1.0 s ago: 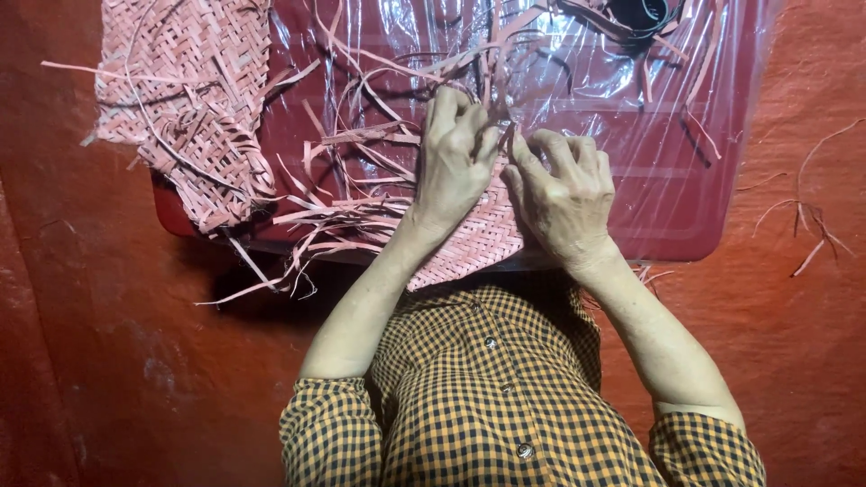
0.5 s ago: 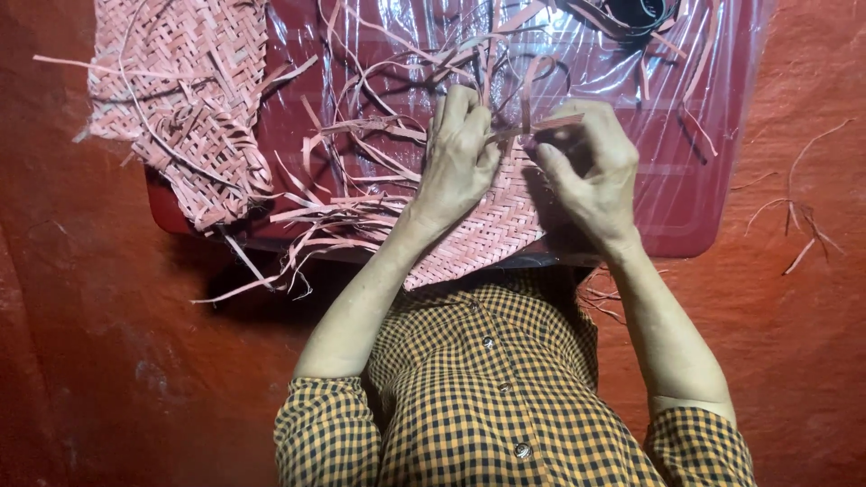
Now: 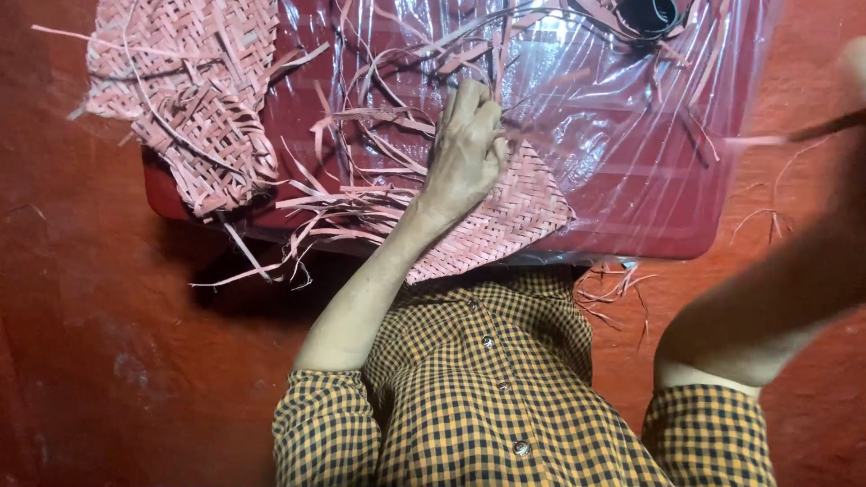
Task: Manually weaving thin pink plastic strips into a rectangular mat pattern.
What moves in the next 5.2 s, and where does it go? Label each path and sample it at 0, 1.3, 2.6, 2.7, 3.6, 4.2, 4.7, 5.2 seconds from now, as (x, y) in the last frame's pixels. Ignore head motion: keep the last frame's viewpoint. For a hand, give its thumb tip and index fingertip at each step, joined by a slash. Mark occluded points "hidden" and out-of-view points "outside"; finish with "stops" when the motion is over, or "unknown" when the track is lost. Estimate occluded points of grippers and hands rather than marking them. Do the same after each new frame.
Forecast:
partly woven pink mat: (487, 214) (464, 229) (469, 225) (468, 225) (471, 222) (468, 222) stops
long pink plastic strip: (771, 139) (508, 154) (549, 169) (548, 168) (568, 150) (561, 164) (563, 160) (571, 159)
left hand: (480, 137)/(495, 131) (479, 141)/(476, 134) (471, 189)/(490, 164) (470, 190)/(491, 165) (467, 197)/(494, 163) (464, 194)/(490, 150) (465, 150)/(482, 113) (486, 116)/(504, 106)
right hand: (861, 114)/(858, 98) (519, 148)/(517, 134) (519, 146)/(530, 151) (518, 149)/(528, 151) (528, 146)/(518, 147) (524, 155)/(515, 157) (520, 149)/(504, 137) (525, 148)/(507, 133)

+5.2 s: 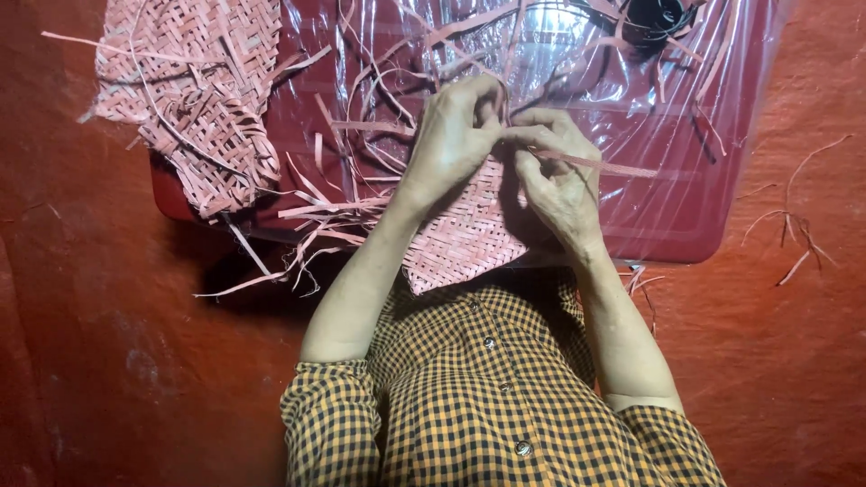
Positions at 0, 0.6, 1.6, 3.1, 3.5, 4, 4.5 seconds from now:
left hand: (484, 116)/(502, 105) (507, 94)/(499, 58) (424, 73)/(435, 103) (473, 107)/(495, 112) (489, 148)/(510, 123) (481, 109)/(495, 107) (496, 124)/(476, 88)
right hand: (521, 149)/(503, 133) (519, 150)/(506, 136) (521, 149)/(504, 141) (519, 151)/(502, 146) (516, 152)/(499, 147) (516, 156)/(498, 154) (513, 150)/(497, 140)

